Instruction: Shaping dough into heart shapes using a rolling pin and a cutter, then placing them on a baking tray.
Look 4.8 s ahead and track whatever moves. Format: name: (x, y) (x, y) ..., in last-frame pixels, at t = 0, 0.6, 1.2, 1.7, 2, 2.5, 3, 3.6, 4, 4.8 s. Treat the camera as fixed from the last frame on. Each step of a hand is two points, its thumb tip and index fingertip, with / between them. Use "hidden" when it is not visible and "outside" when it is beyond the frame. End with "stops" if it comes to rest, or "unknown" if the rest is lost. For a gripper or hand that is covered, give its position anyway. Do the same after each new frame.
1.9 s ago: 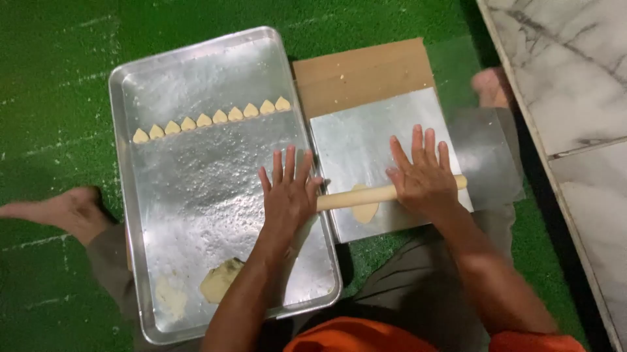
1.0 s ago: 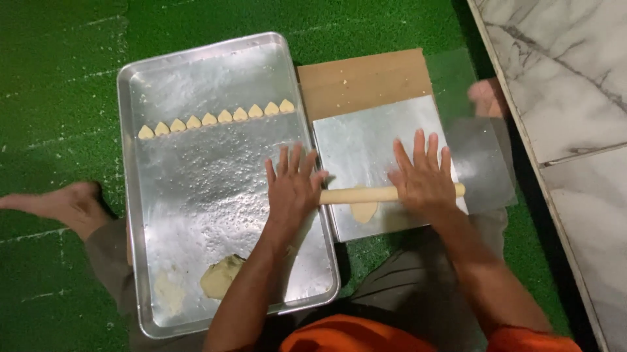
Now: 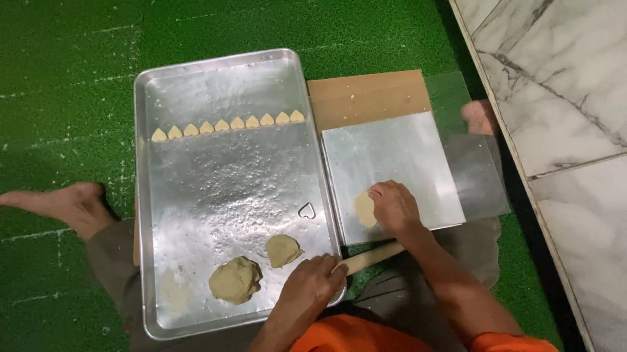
heart-shaped metal cutter: (307, 211) (307, 211) (307, 211) (307, 211) (307, 211) (307, 211) (307, 211) (307, 211) (308, 211) (340, 222)
flat dough piece for a heart cookie: (366, 208) (368, 209) (367, 214) (368, 216) (370, 217) (368, 228) (367, 196) (360, 189) stops
left hand: (341, 282)/(345, 268) (348, 288)/(359, 273) (371, 282)/(361, 257) (356, 213)/(359, 196) (366, 198)/(365, 200) (368, 226)/(370, 211) (357, 195)/(362, 179) (349, 195)/(349, 180) (305, 218)/(306, 204) (333, 225)/(333, 220)
right hand: (373, 194)/(371, 194) (373, 195)/(376, 196) (375, 203)/(376, 206) (378, 200)/(372, 198) (373, 205)/(370, 204) (379, 219)/(377, 223) (375, 190)/(371, 175) (363, 204)/(369, 180) (394, 204)/(395, 200) (346, 225)/(340, 223)

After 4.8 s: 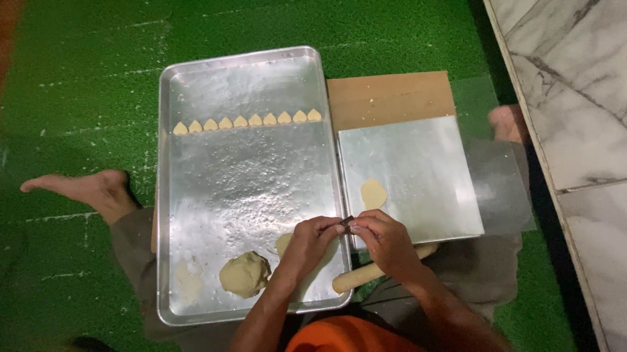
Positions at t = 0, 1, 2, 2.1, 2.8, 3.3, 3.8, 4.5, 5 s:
heart-shaped metal cutter: (348, 225) (372, 191) (370, 191) (370, 193) (369, 194) (374, 191) stops
left hand: (341, 227)/(342, 222) (368, 198)/(366, 190) (367, 188)/(343, 153) (367, 188)/(340, 152) (365, 188)/(337, 151) (361, 196)/(366, 180) (368, 197)/(370, 186) (372, 176)/(372, 183) (367, 185)/(371, 178)
right hand: (354, 228)/(348, 225) (375, 201)/(381, 191) (376, 190)/(405, 154) (374, 190)/(407, 153) (373, 192)/(411, 150) (384, 193)/(387, 178) (376, 198)/(377, 187) (374, 195)/(377, 188) (374, 197)/(381, 174)

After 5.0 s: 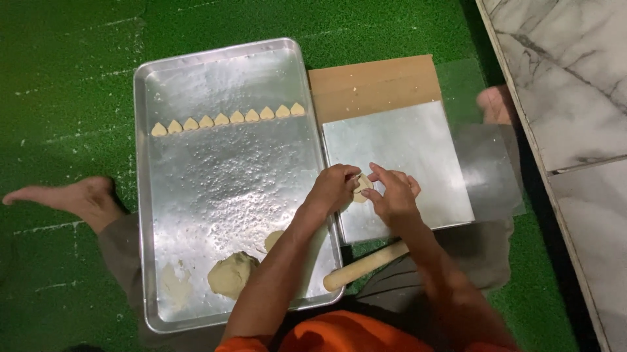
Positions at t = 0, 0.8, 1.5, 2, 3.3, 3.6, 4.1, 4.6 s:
heart-shaped metal cutter: (362, 184) (361, 192) (363, 210) (365, 224) stops
small dough scrap: hidden (365, 194) (359, 200) (364, 217) stops
left hand: (355, 182)/(359, 175) (358, 206)/(359, 197) (357, 224)/(356, 211) (359, 225)/(356, 221) (361, 197)/(355, 182) (362, 202)/(355, 178) (362, 205)/(361, 181) (360, 200)/(359, 187)
right hand: (364, 194)/(370, 170) (366, 198)/(370, 190) (380, 221)/(374, 225) (386, 215)/(376, 217) (366, 194)/(368, 177) (381, 195)/(364, 177) (382, 192)/(365, 178) (364, 197)/(360, 187)

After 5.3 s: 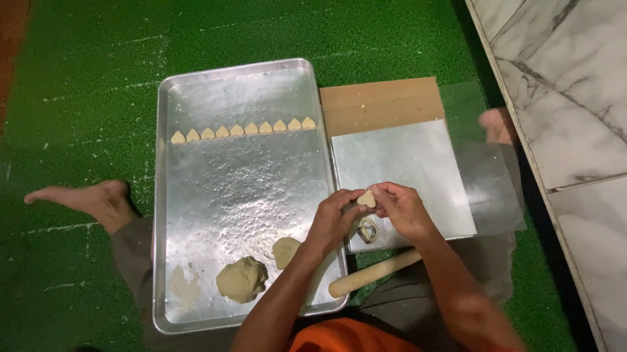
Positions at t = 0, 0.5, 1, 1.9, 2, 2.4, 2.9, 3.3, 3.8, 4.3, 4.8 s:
flat dough piece for a heart cookie: (366, 199) (345, 211) (318, 221) (318, 225) (314, 221) (287, 166) (304, 137) (310, 134) stops
left hand: (367, 209)/(365, 193) (349, 221)/(347, 204) (327, 222)/(325, 210) (323, 234)/(323, 215) (321, 230)/(320, 212) (294, 171)/(297, 165) (309, 146)/(309, 138) (310, 147)/(306, 139) (312, 145)/(307, 139) (311, 143)/(307, 137) (311, 142)/(304, 131)
right hand: (375, 190)/(368, 193) (357, 218)/(354, 197) (334, 231)/(330, 205) (331, 234)/(328, 211) (328, 233)/(326, 209) (363, 216)/(362, 201) (388, 213)/(384, 205) stops

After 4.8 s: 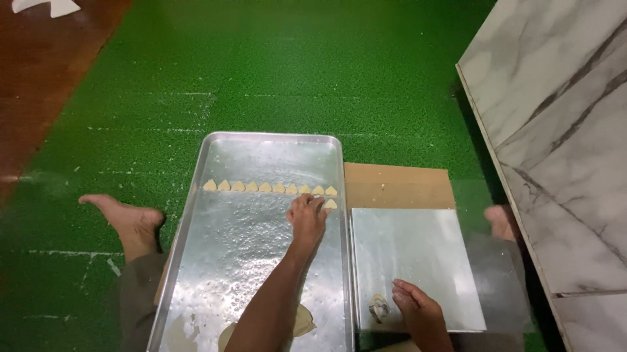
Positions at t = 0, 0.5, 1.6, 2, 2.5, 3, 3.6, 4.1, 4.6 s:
heart-shaped metal cutter: (378, 310) (378, 310) (378, 310) (378, 310) (387, 311) (425, 302) (451, 305) stops
small dough scrap: (378, 302) (378, 302) (378, 302) (378, 302) (378, 302) (378, 302) (346, 301) (302, 325) (309, 329)
left hand: (328, 212)/(323, 201) (338, 226)/(332, 206) (308, 240)/(315, 235) (318, 328)/(319, 312) (313, 329)/(316, 322) (384, 341)/(386, 303) (339, 301)/(348, 304) (298, 324)/(302, 313) (304, 323)/(308, 315)
right hand: (398, 299)/(394, 289) (395, 300)/(393, 291) (396, 294)/(392, 286) (409, 307)/(406, 297) (373, 331)/(385, 295) (421, 306)/(420, 291) (419, 303)/(418, 294) (306, 336)/(298, 316) (314, 342)/(310, 326)

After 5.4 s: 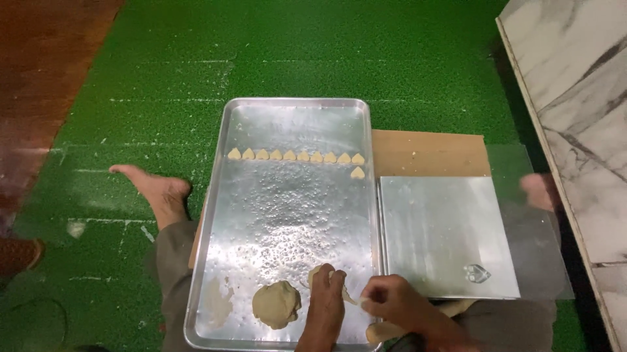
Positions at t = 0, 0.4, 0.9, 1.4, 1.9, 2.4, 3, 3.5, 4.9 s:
small dough scrap: (355, 298) (364, 284) (377, 275) (382, 271) (385, 266) (383, 264) (384, 265) (396, 280) (392, 277)
left hand: (338, 275)/(341, 276) (356, 284)/(364, 271) (372, 279)/(384, 271) (374, 266)/(380, 264) (382, 275)/(385, 261) (381, 269)/(386, 254) (376, 262)/(383, 262) (392, 289)/(404, 265) (390, 279)/(392, 274)
right hand: (367, 308)/(367, 307) (375, 291)/(370, 285) (378, 284)/(379, 274) (388, 287)/(382, 261) (388, 274)/(388, 270) (380, 281)/(379, 261) (395, 267)/(386, 255) (403, 276)/(406, 246) (394, 282)/(404, 253)

